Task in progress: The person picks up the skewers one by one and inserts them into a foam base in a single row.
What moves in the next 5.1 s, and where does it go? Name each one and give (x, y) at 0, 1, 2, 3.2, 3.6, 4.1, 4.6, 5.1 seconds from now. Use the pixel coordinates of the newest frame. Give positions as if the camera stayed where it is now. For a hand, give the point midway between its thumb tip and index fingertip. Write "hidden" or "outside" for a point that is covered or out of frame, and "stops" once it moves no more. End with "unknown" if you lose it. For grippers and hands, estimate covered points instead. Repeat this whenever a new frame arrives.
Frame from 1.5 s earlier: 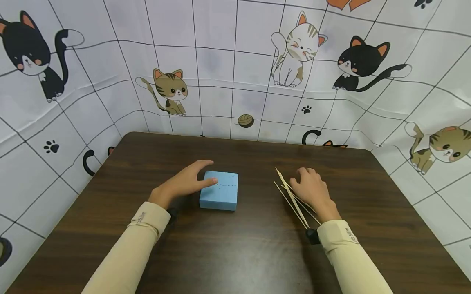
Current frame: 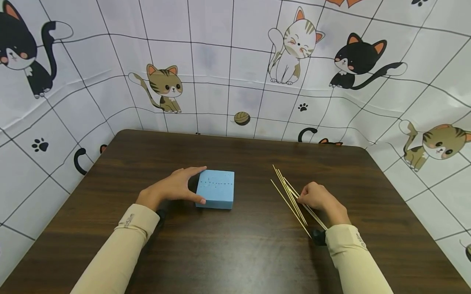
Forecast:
thin bamboo skewer: (308, 208) (310, 202) (252, 162) (207, 151) (206, 152) stops
right hand: (297, 202) (299, 192) (253, 147) (204, 141) (203, 147) (202, 151) (215, 149) (273, 165)

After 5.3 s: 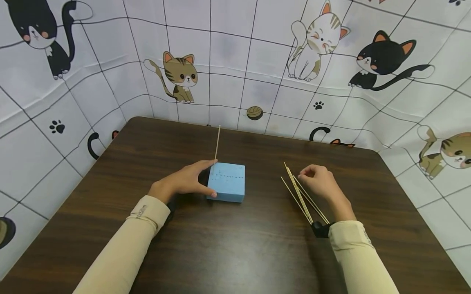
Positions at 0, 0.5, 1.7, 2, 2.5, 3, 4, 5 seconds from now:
thin bamboo skewer: hidden (313, 203) (319, 197) (313, 178) (287, 159) (251, 144) (226, 143) (224, 149)
right hand: (296, 175) (302, 194) (312, 187) (309, 170) (287, 148) (251, 140) (224, 144) (222, 150)

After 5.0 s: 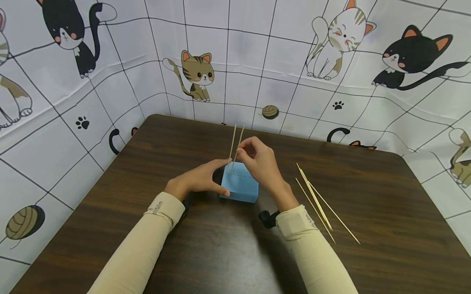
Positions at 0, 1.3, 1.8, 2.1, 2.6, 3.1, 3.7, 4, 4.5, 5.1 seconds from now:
thin bamboo skewer: (333, 212) (333, 212) (333, 212) (339, 211) (338, 208) (338, 196) (315, 171) (300, 161) (271, 150) (246, 145)
right hand: (237, 150) (307, 179) (321, 196) (323, 204) (325, 205) (326, 185) (307, 164) (293, 154) (267, 145) (242, 143)

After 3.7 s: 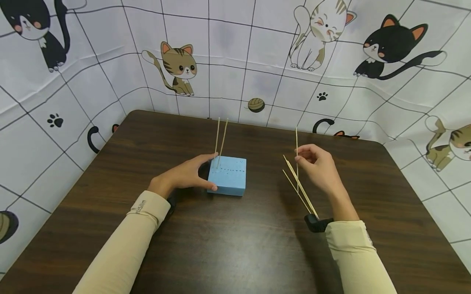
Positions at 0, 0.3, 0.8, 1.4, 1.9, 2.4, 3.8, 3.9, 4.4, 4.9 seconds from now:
thin bamboo skewer: (297, 162) (282, 152) (254, 143) (230, 139) (227, 137) (227, 143) stops
right hand: (292, 156) (278, 146) (252, 138) (227, 137) (224, 138) (223, 145) (297, 169) (300, 175) (296, 181) (295, 184)

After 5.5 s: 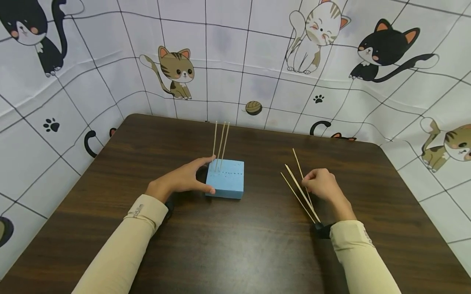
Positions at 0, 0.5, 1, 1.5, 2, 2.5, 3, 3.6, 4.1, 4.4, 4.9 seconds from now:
thin bamboo skewer: (303, 179) (299, 163) (277, 154) (250, 143) (237, 138) (231, 140) (228, 145) stops
right hand: (301, 182) (295, 162) (275, 151) (246, 145) (232, 145) (226, 148) (224, 151) (232, 149) (262, 160) (279, 170) (293, 188)

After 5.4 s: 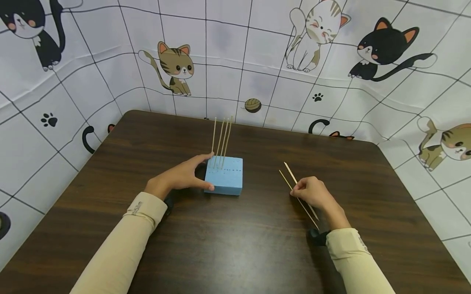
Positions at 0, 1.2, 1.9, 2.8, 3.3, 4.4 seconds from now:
thin bamboo skewer: (298, 199) (290, 169) (251, 144) (234, 138) (232, 142) (231, 143)
right hand: (290, 193) (285, 161) (249, 141) (232, 138) (230, 141) (239, 146)

